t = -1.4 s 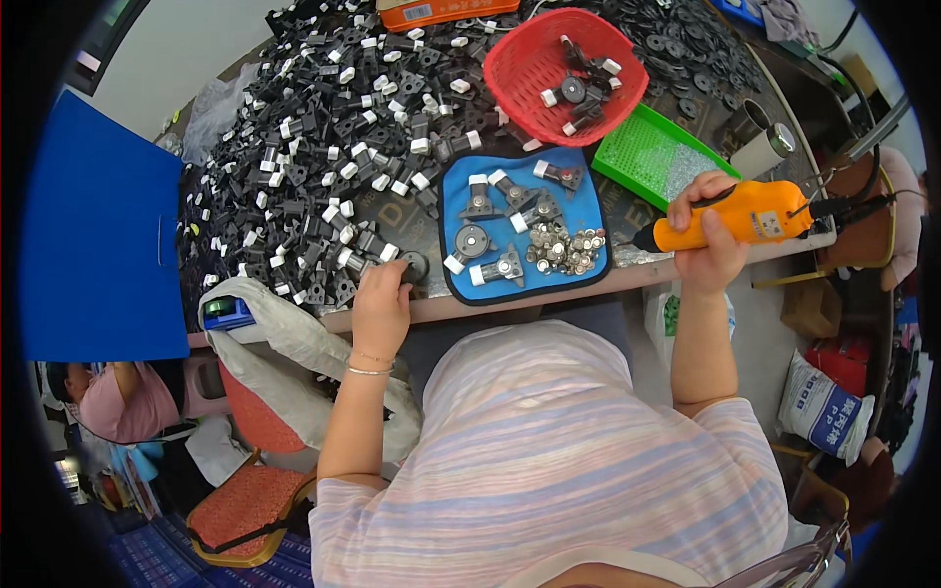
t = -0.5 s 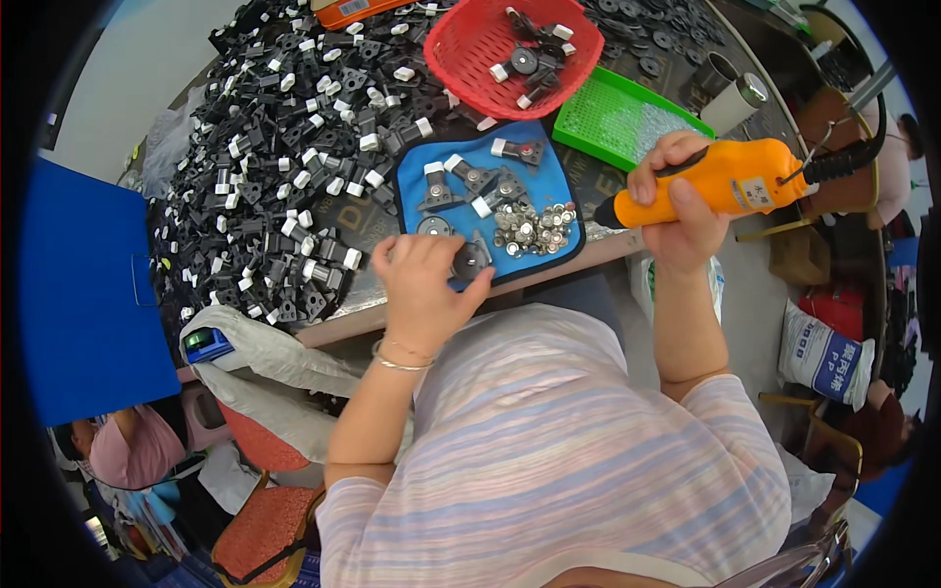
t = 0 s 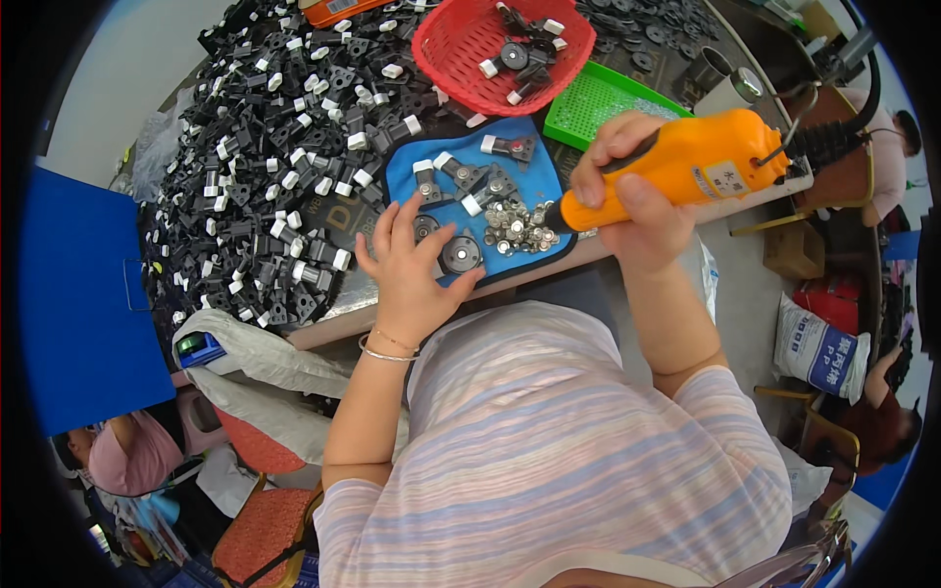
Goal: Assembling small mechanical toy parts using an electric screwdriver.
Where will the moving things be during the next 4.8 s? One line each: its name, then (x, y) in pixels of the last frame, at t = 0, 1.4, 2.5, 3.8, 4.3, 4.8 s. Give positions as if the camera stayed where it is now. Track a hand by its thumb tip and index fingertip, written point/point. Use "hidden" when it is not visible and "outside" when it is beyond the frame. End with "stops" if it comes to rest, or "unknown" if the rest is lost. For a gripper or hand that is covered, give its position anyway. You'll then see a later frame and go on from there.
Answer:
orange electric screwdriver: (676, 171) (640, 113) (644, 64) stops
handful of black plastic discs: hidden hidden outside outside outside (737, 113)
left hand: (475, 275)/(452, 236) (480, 277)/(444, 217) (419, 290)/(371, 261) (402, 273)/(371, 252) (413, 268)/(377, 245) (419, 265)/(382, 240)
right hand: (624, 189)/(615, 145) (572, 131)/(590, 98) outside outside (671, 6)/outside (724, 141)/(722, 93)

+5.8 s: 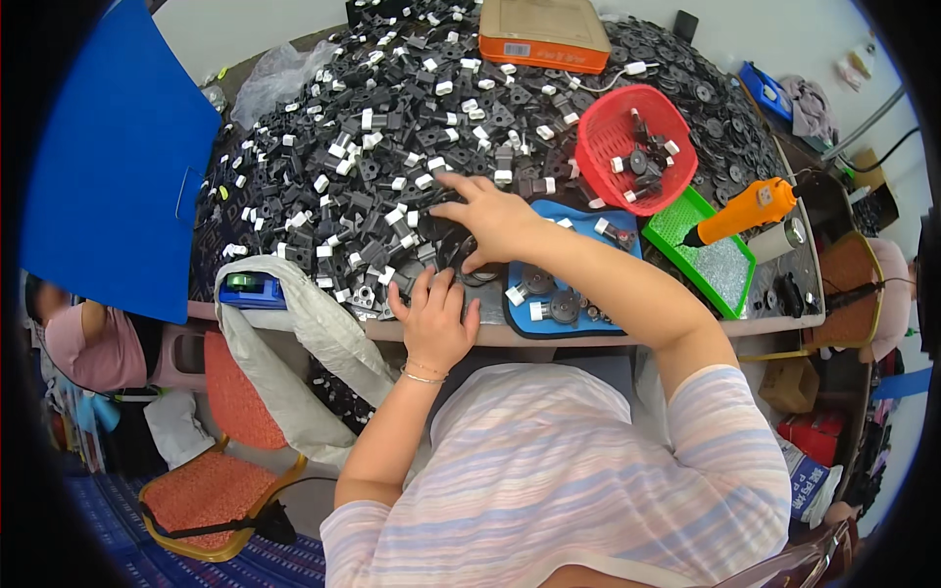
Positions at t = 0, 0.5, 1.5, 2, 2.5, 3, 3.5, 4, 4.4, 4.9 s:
orange electric screwdriver: (744, 212) (744, 212) (744, 212) (744, 212) (744, 212) (744, 212) (741, 202) (741, 207) (747, 217) (764, 241)
handful of black plastic discs: (453, 244) (475, 225) stops
black plastic disc: hidden hidden (560, 305) (552, 263) (544, 243) stops
left hand: (474, 302)/(459, 289) (476, 288)/(466, 273) (525, 288)/(557, 281) (531, 255)/(527, 246) (532, 235)/(530, 221) (534, 264)/(550, 231) (532, 262)/(545, 234) (533, 262)/(547, 232) (532, 264)/(547, 235) (475, 283)/(492, 254)
right hand: (475, 264)/(437, 211) (570, 255)/(570, 222) (558, 338)/(561, 278) (554, 297)/(568, 250) (644, 322)/(657, 306) (705, 248)/(743, 230) (705, 204)/(727, 180) (713, 206)/(731, 185) (717, 215)/(737, 194) (734, 246)/(745, 215)

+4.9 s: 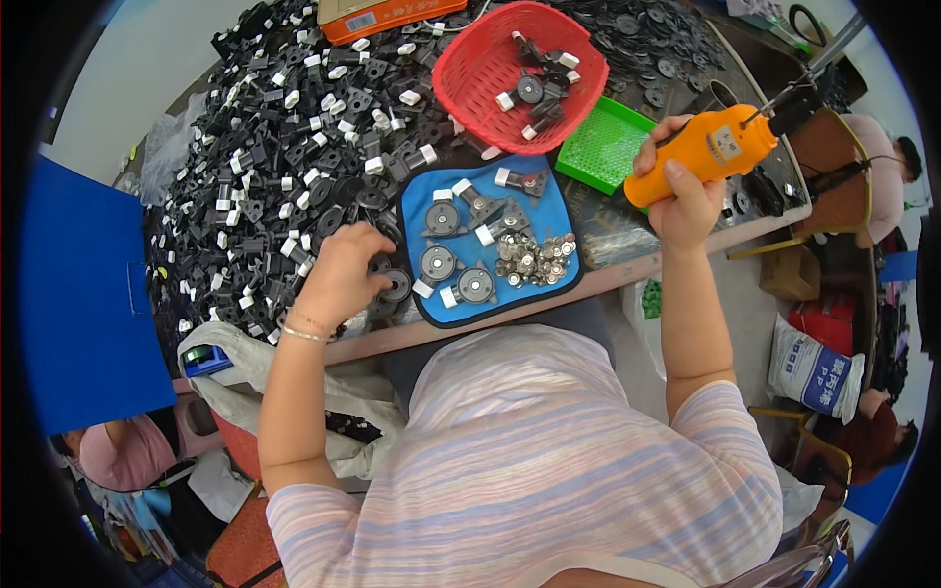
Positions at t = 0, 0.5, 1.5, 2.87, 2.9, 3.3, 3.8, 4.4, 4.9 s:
orange electric screwdriver: (703, 153) (666, 173) (653, 161) (658, 163) (657, 163) (660, 164) (718, 121) (654, 94) (651, 87)
black plastic disc: (393, 284) (385, 265) (527, 178) (539, 205) stops
left hand: (386, 283)/(392, 249) (391, 289)/(389, 248) (538, 199)/(504, 172) (542, 224)/(540, 183) (542, 226)/(539, 186) (546, 231)/(544, 185) (541, 231)/(536, 193) stops
right hand: (666, 164)/(673, 121) (626, 186)/(638, 145) (601, 187)/(618, 144) (602, 188)/(618, 143) (601, 188)/(616, 143) (608, 185)/(626, 140) (662, 110)/(681, 94) (599, 95)/(616, 79) (600, 88)/(614, 77)

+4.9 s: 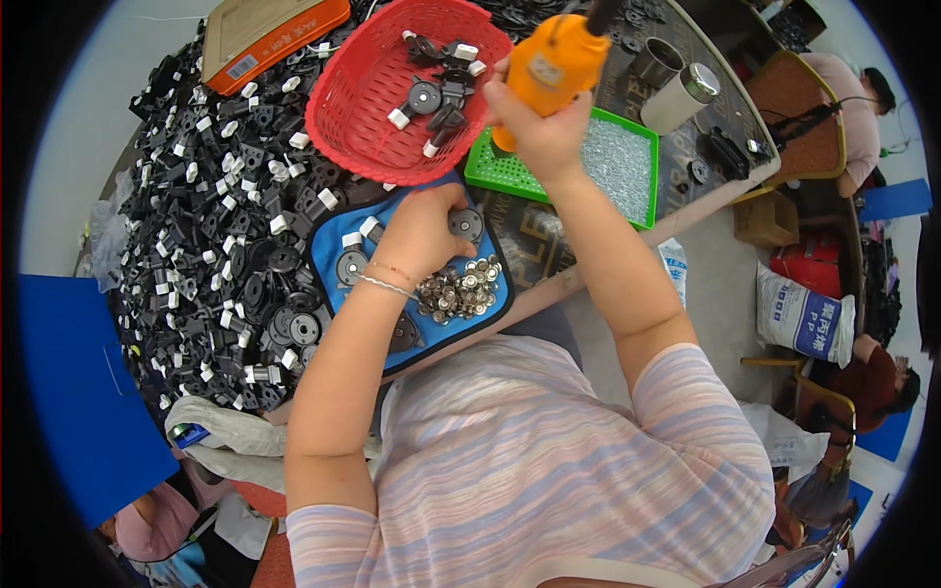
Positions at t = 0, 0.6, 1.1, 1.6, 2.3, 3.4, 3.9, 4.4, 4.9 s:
orange electric screwdriver: (548, 75) (555, 130) (523, 131) (587, 75) (560, 90) (500, 164) (591, 93) (575, 96) (580, 105)
right hand: (489, 88)/(505, 68) (467, 166)/(484, 130) (446, 179)/(457, 143) (517, 93)/(534, 63) (500, 107)/(517, 82) (436, 225)/(440, 169) (524, 112)/(540, 79) (515, 113)/(533, 83) (489, 137)/(503, 93)

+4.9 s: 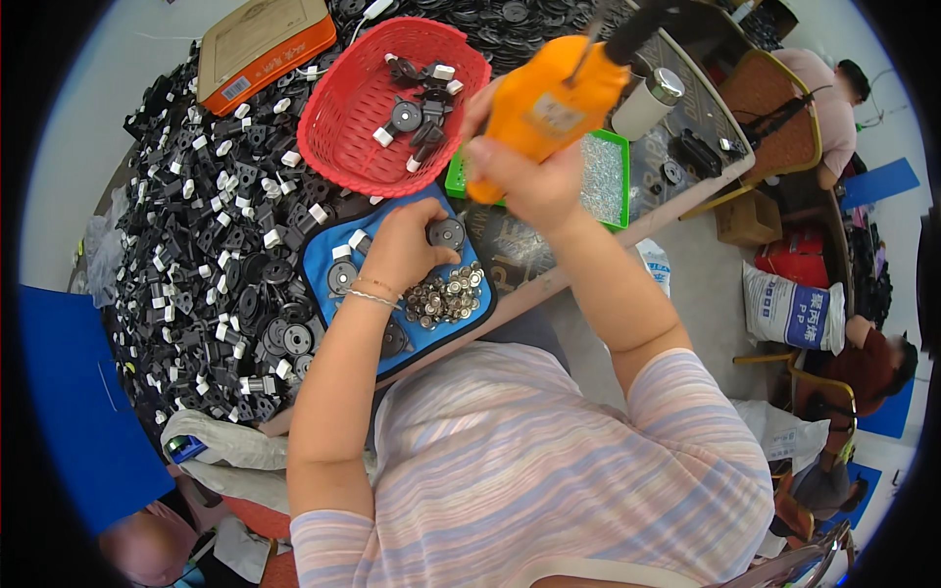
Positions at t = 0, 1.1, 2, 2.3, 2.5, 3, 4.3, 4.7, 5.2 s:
orange electric screwdriver: (547, 112) (444, 150) (618, 151) (631, 150) (596, 142) (595, 136) (659, 191) (645, 192) (416, 239)
black plastic disc: (445, 234) hidden (457, 229) (453, 234) (454, 234) (454, 234) (440, 139) (379, 151) (379, 151)
black bracket with white tip: hidden hidden hidden hidden (438, 241) (438, 241) (439, 147) (376, 143) (376, 143)
left hand: (450, 261)/(440, 223) (457, 256)/(452, 200) (466, 254)/(454, 218) (464, 264)/(452, 214) (436, 275)/(419, 216) (408, 286)/(402, 244) (445, 166)/(428, 110) (348, 330)/(339, 294) (374, 329)/(344, 305)
right hand: (468, 144)/(478, 105) (393, 208)/(390, 154) (558, 171)/(573, 145) (569, 159)/(585, 133) (535, 158)/(553, 132) (536, 148)/(553, 126) (627, 199)/(627, 161) (617, 201)/(617, 163) (353, 307)/(348, 250)

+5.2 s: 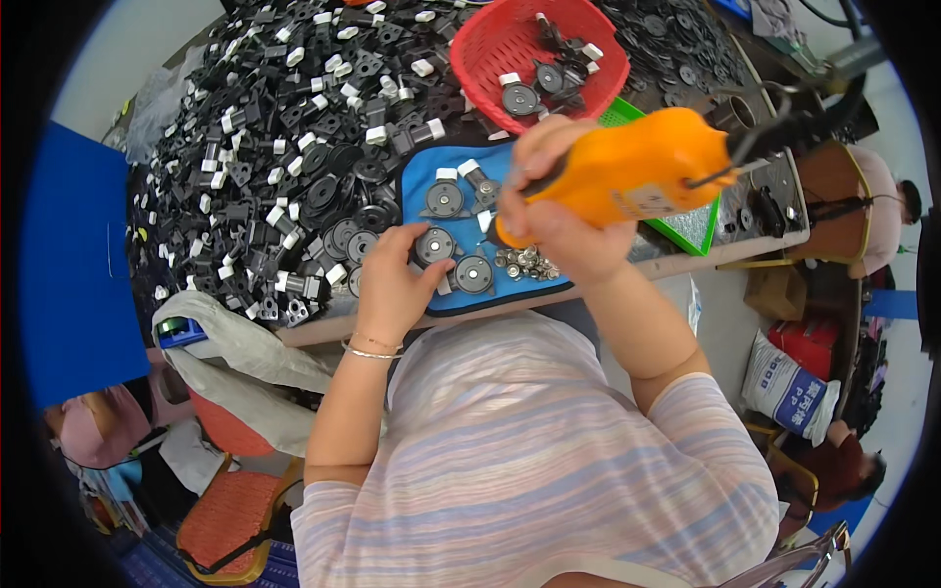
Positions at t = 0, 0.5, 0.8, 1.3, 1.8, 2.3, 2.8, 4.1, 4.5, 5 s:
orange electric screwdriver: (617, 173) (503, 168) (475, 168) (686, 195) (754, 214) (746, 163) (727, 148) (751, 229) (783, 220) (733, 162)
black plastic disc: (473, 273) (473, 273) (473, 273) (473, 273) (471, 267) (567, 279) (612, 247) (615, 249) (618, 247) (619, 240)
black bracket with white tip: (456, 279) (456, 279) (456, 279) (456, 279) (450, 276) (545, 279) (597, 244) (599, 254) (603, 251) (606, 247)
black bracket with disc and white tip: (434, 245) (434, 247) (435, 247) (441, 253) (442, 251) (562, 247) (622, 210) (622, 210) (622, 210) hidden
left hand: (447, 263)/(424, 230) (456, 264)/(433, 233) (455, 264)/(433, 236) (458, 291)/(434, 216) (455, 288)/(428, 221) (533, 290)/(543, 218) (581, 260)/(594, 192) (608, 270)/(621, 234) (611, 269)/(620, 233) (618, 273)/(615, 223)
right hand: (523, 214)/(533, 158) (419, 230)/(427, 187) (412, 236)/(414, 193) (651, 219)/(650, 169) (735, 217)/(737, 182) (704, 149)/(720, 133) (679, 138)/(697, 121) (693, 240)/(695, 218) (756, 243)/(749, 202) (687, 159)/(698, 140)

